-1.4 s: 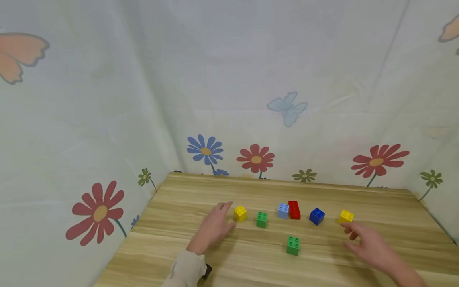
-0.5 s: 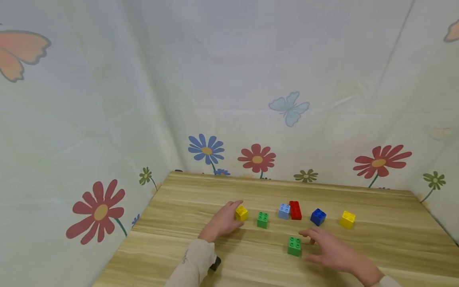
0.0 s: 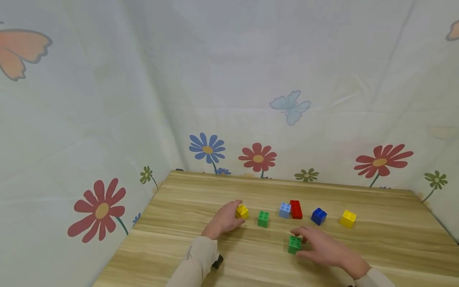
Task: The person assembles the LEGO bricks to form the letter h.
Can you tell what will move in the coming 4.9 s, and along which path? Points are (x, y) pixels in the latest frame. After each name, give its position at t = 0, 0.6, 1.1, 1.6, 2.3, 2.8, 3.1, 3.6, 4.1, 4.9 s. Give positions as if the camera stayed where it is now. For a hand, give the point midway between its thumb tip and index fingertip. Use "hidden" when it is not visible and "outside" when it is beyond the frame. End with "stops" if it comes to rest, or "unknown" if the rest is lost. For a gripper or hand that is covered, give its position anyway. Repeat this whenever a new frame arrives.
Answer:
yellow square brick: (243, 211) (243, 212) (242, 216) (246, 227) (247, 229) (247, 230) (247, 230) (251, 235) (258, 240) (269, 247)
green square brick: (295, 245) (295, 245) (296, 244) (298, 242) (281, 231) (268, 231) (261, 229) (254, 225) (257, 229) (269, 234)
left hand: (239, 209) (238, 211) (237, 216) (242, 226) (243, 229) (243, 229) (243, 229) (245, 231) (253, 233) (263, 239)
right hand: (286, 240) (285, 241) (286, 240) (287, 236) (273, 227) (260, 227) (254, 225) (247, 222) (251, 226) (262, 231)

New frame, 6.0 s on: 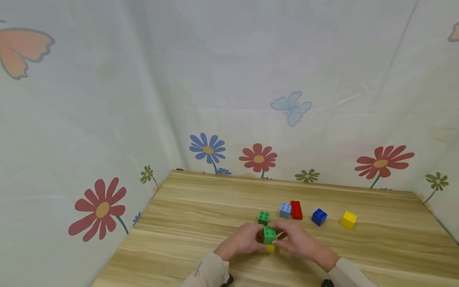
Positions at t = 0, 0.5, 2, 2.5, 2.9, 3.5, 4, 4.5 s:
yellow square brick: (270, 248) (270, 249) (263, 246) (248, 233) (242, 219) (240, 210) stops
green square brick: (270, 235) (270, 236) (262, 233) (246, 222) (239, 208) (236, 201) stops
left hand: (263, 241) (264, 241) (256, 239) (242, 228) (236, 214) (233, 206) (231, 211) (242, 221)
right hand: (264, 233) (263, 235) (270, 233) (281, 232) (287, 228) (292, 229) (299, 227) (310, 216)

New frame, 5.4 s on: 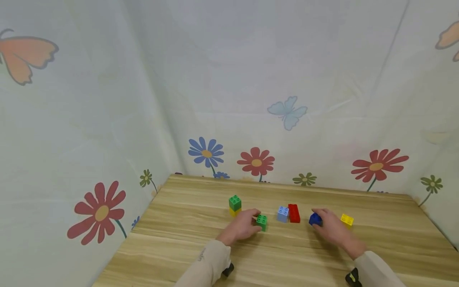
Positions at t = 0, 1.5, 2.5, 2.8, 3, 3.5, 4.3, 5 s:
dark blue square brick: (316, 219) (300, 217) (273, 217) (270, 217) (270, 216) (267, 215) stops
right hand: (306, 216) (290, 214) (266, 214) (263, 215) (263, 214) (261, 212) stops

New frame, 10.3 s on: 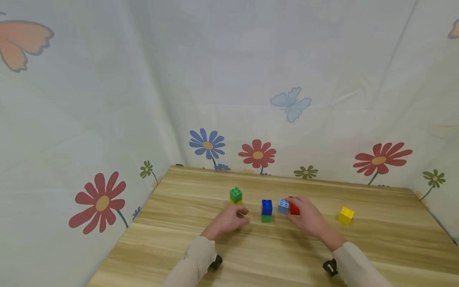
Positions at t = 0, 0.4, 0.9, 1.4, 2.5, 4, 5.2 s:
yellow square brick: (237, 203) (237, 203) (237, 203) (238, 206) (238, 206) (240, 218) (252, 235)
green square brick: (236, 195) (236, 195) (236, 195) (236, 195) (236, 196) (239, 206) (252, 223)
left hand: (245, 215) (230, 210) (226, 203) (230, 195) (234, 198) (236, 209) (248, 227)
right hand: (279, 207) (287, 207) (291, 206) (288, 205) (285, 204) (292, 207) (288, 214)

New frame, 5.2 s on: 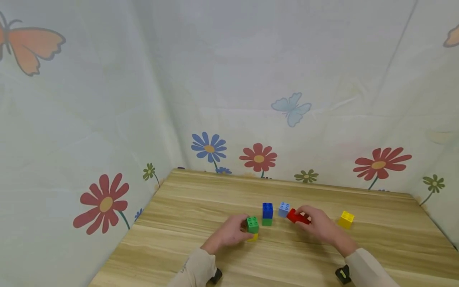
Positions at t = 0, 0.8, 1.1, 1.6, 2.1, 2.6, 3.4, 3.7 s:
yellow square brick: (253, 237) (263, 246) (265, 247) (267, 251) stops
green square brick: (252, 225) (262, 234) (264, 235) (266, 237) (268, 240) stops
long red brick: (298, 217) (288, 229) (284, 230) (279, 233) (277, 234) stops
left hand: (249, 229) (258, 238) (260, 238) (265, 239) stops
right hand: (288, 217) (278, 226) (273, 226) (268, 228) (266, 230) (264, 231) stops

